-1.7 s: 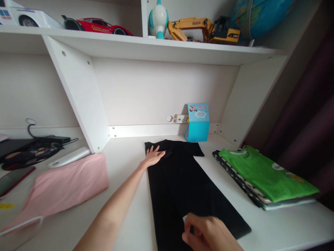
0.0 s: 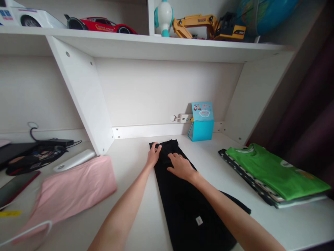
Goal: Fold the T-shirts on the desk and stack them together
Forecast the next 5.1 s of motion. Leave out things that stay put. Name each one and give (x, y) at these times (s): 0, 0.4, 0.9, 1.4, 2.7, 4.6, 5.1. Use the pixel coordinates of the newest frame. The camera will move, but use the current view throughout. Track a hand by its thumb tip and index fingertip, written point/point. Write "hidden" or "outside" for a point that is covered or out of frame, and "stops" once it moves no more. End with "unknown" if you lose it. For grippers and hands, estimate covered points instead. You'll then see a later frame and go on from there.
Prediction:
black T-shirt with white lettering: (185, 195) (189, 198) (181, 196) (174, 187) (174, 187) hidden hidden
left hand: (160, 147)/(158, 143) (160, 150)/(163, 147) (160, 150)/(163, 148) (159, 151)/(160, 147) (168, 155)/(164, 148) unknown
right hand: (170, 170)/(170, 159) (231, 210)/(227, 206) (203, 218)/(194, 193) (187, 144)/(180, 142) (169, 155)/(170, 147) unknown

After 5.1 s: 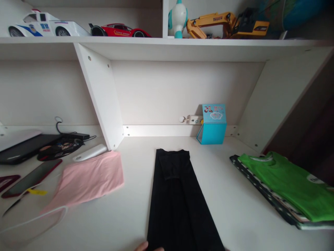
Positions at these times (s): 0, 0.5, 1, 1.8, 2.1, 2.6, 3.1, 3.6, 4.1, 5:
black T-shirt with white lettering: hidden (178, 203) (176, 174) (174, 168) (183, 159) (178, 180) (183, 179) (180, 182) (179, 181) (183, 181)

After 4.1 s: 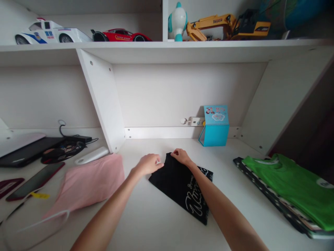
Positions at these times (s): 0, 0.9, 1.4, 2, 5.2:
black T-shirt with white lettering: (182, 185) (186, 185) (190, 186) (237, 186) (302, 193)
left hand: (164, 167)/(162, 165) (179, 180)/(174, 165) (172, 180)/(171, 169) (215, 179)/(210, 161) (112, 158)/(112, 159)
right hand: (172, 155)/(173, 156) (180, 175)/(182, 162) (206, 182)/(209, 179) (247, 166)/(242, 160) (219, 177)/(214, 170)

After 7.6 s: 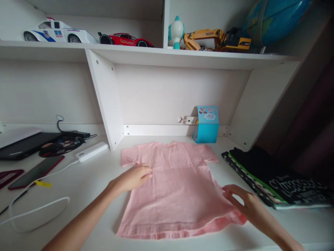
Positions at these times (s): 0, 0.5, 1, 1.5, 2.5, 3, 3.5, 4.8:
pink T-shirt: (175, 187) (171, 187) (174, 187) (173, 187) (174, 184) (174, 185) (176, 185) (185, 185)
right hand: (225, 196)/(221, 196) (215, 215)/(208, 187) (187, 161)/(190, 152) (187, 159)/(190, 153) (129, 246)/(129, 209) outside/(110, 231) (136, 217)/(131, 215) (158, 242)/(150, 231)

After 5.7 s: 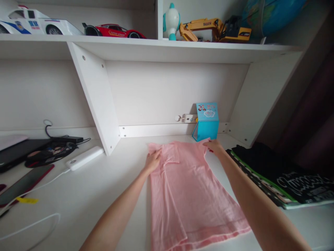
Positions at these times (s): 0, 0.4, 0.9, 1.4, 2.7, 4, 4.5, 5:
pink T-shirt: (188, 192) (175, 196) (178, 196) (174, 195) (175, 189) (175, 195) (177, 195) (182, 205)
left hand: (160, 155)/(162, 149) (154, 148)/(154, 145) (157, 152)/(156, 155) (158, 145)/(159, 146) (156, 153)/(156, 145) (164, 157)/(165, 150) (182, 228)/(177, 189) outside
right hand: (200, 137)/(202, 137) (157, 157)/(156, 154) (214, 205)/(213, 200) outside/(200, 247) (175, 143)/(177, 141) (176, 191)/(172, 172) outside/(203, 219) outside/(221, 249)

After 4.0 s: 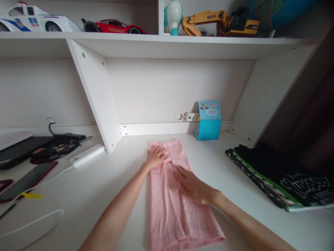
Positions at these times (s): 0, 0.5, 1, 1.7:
pink T-shirt: (175, 194) (177, 194) (181, 205) (175, 174)
left hand: (165, 156)/(165, 149) (181, 228)/(177, 189) outside (159, 156)/(159, 156)
right hand: (176, 191)/(172, 171) outside/(202, 219) outside/(219, 250) (188, 154)/(187, 155)

